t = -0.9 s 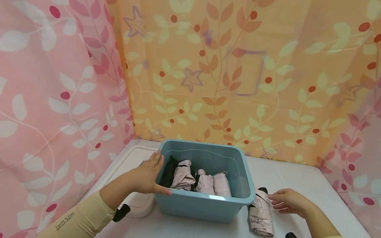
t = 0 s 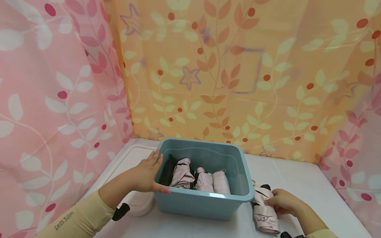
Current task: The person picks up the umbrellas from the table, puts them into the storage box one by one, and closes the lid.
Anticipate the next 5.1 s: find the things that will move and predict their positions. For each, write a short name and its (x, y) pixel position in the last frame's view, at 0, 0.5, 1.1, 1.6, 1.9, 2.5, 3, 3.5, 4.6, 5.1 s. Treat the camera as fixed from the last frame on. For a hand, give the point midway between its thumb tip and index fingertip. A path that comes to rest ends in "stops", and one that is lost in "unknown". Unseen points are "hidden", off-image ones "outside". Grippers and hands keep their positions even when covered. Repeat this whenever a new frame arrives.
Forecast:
pale pink folded umbrella: (265, 209) (270, 209) (271, 205) (277, 180) (273, 164) (244, 143) (216, 153) (205, 164) (199, 175) (199, 175)
right hand: (266, 203) (273, 205) (273, 202) (279, 178) (274, 160) (244, 140) (215, 149) (206, 159) (205, 146) (211, 139)

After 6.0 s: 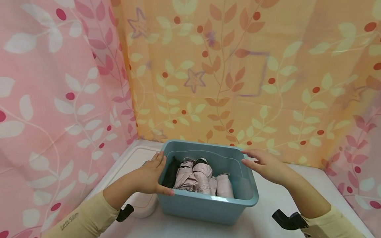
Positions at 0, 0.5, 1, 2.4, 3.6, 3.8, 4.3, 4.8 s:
white box lid with gray handle: (135, 168) (135, 168) (135, 168) (135, 168) (135, 168) (135, 168) (140, 176) (142, 172)
right hand: (241, 158) (244, 175) (245, 183) unknown

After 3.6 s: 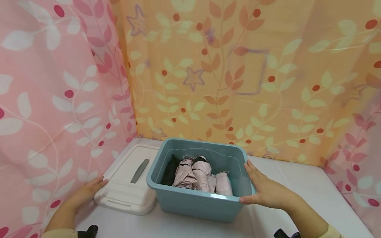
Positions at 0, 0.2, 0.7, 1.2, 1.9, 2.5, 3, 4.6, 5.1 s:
white box lid with gray handle: (138, 173) (138, 173) (138, 173) (140, 169) (143, 163) (146, 157) (151, 151) (160, 121) (183, 124)

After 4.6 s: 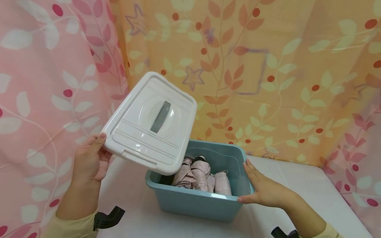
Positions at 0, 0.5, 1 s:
white box lid with gray handle: (156, 120) (180, 124) hidden
left hand: (106, 134) (131, 125) unknown

